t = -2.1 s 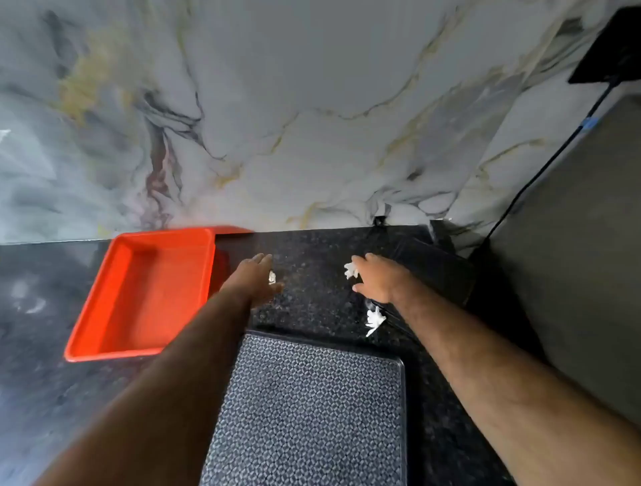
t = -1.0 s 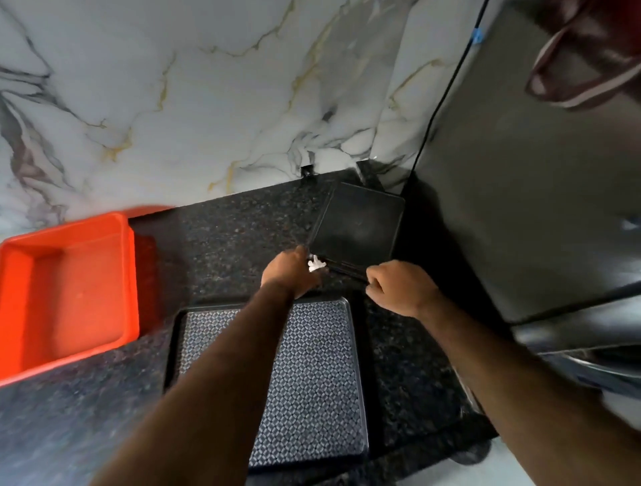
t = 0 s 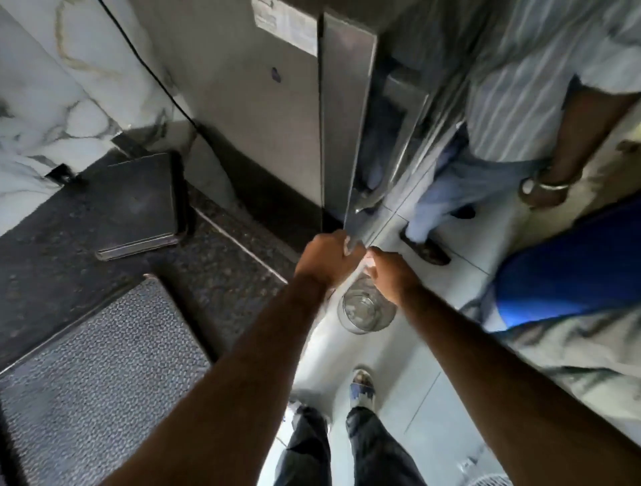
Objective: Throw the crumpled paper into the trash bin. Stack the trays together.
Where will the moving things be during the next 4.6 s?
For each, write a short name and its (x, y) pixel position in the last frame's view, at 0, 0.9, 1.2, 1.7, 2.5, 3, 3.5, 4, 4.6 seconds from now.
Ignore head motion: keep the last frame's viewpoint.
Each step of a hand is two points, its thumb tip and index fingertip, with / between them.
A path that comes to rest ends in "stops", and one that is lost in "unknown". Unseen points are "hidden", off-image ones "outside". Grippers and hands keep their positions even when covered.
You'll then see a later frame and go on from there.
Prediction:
crumpled white paper: (370, 262) (381, 311) hidden hidden hidden hidden hidden hidden hidden
crumpled white paper: (348, 245) (374, 309) hidden hidden hidden hidden hidden hidden hidden
large black patterned tray: (95, 391) (95, 391) (95, 391) (95, 391) (95, 391) (101, 396) (84, 434) (121, 339) (121, 339)
left hand: (366, 240)/(346, 258) (380, 309)/(379, 309) (381, 301)/(370, 295) (394, 262)/(371, 239) (86, 381)/(30, 376) outside outside outside outside
right hand: (370, 270)/(369, 261) (380, 309)/(379, 310) (384, 311)/(394, 300) (406, 276)/(423, 243) (151, 340)/(140, 285) (183, 334)/(191, 313) (177, 360)/(181, 319) outside outside

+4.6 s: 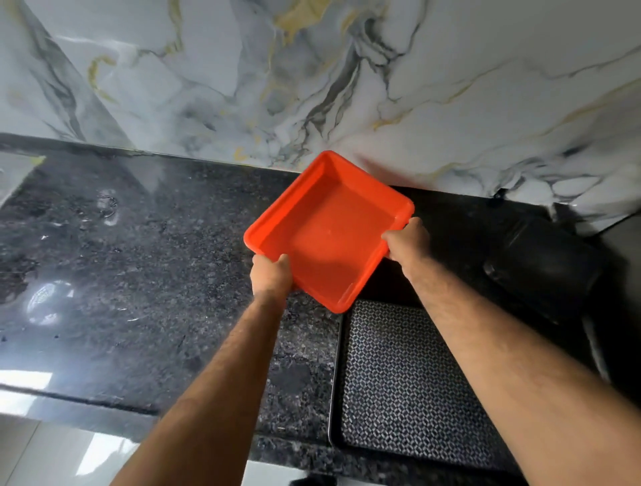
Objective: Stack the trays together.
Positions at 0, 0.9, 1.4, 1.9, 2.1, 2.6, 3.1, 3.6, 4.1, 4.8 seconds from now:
orange plastic tray: (329, 230) (451, 402) (461, 438) stops
small black tray: (546, 266) (546, 266) (546, 266) (539, 265) (528, 264) (545, 239) (507, 267) (445, 383) (435, 385) (440, 394)
left hand: (284, 257)/(275, 261) (358, 369)/(361, 366) (428, 332)/(399, 314) (556, 303)/(518, 302) (540, 295)/(527, 305) (542, 253)/(530, 261) (462, 276)/(468, 263) (390, 387)/(377, 383) (402, 417)/(379, 398) outside/(342, 473)
right hand: (382, 237)/(394, 229) (510, 440)/(524, 431) (581, 367)/(586, 398) (599, 272)/(610, 259) (590, 251)/(601, 245) outside/(607, 238) (600, 294)/(589, 276) (531, 408)/(552, 424) (458, 444)/(470, 441) outside

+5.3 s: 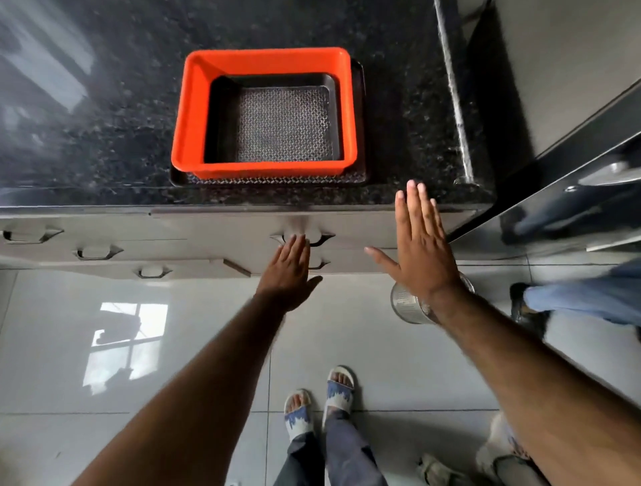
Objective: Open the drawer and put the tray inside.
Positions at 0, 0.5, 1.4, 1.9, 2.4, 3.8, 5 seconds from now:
large black patterned tray: (270, 179) (270, 179) (270, 179) (270, 179) (270, 179) (333, 399) (334, 286)
orange plastic tray: (266, 113) (266, 113) (266, 113) (266, 113) (266, 113) (330, 302) (336, 286)
small black tray: (274, 119) (274, 119) (274, 119) (274, 119) (274, 119) (338, 328) (340, 282)
wire basket drawer: (303, 233) (304, 265) (306, 403) stops
left hand: (322, 276)/(305, 239) (326, 323)/(307, 276) (255, 438)/(221, 385) (230, 380)/(193, 329) (153, 122)/(159, 156) (228, 337)/(228, 339) (261, 296)/(264, 295)
right hand: (370, 244)/(406, 192) (365, 276)/(400, 226) (373, 431)/(414, 364) (376, 368)/(414, 303) (378, 134)/(382, 130) (433, 329)/(436, 320) (396, 273)/(403, 283)

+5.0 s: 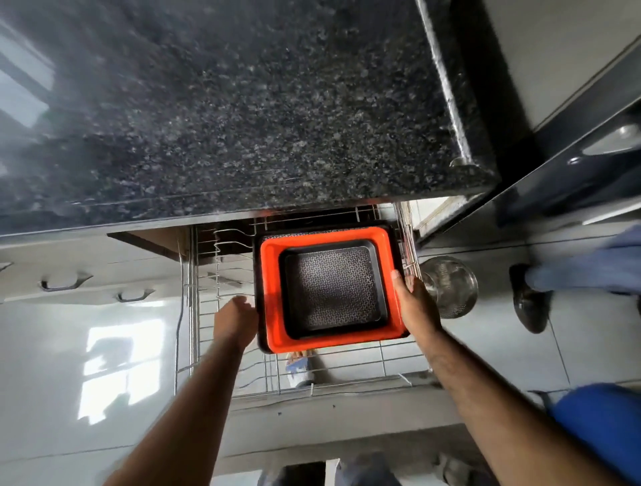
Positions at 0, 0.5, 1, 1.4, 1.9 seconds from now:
large black patterned tray: (329, 293) (342, 394) (342, 394) (342, 394) hidden
orange plastic tray: (332, 289) (327, 251) (327, 251) (327, 251) hidden
small black tray: (334, 288) (340, 333) (340, 333) (340, 333) hidden
wire basket drawer: (325, 426) (325, 426) (302, 411) (289, 301) (283, 231)
left hand: (249, 311)/(252, 310) (128, 443)/(103, 477) (88, 428)/(140, 429) (112, 294)/(165, 307) (109, 181)/(167, 201)
right hand: (394, 271)/(403, 280) (545, 361)/(552, 385) (510, 355)/(493, 349) (501, 242)/(464, 247) (472, 123)/(417, 151)

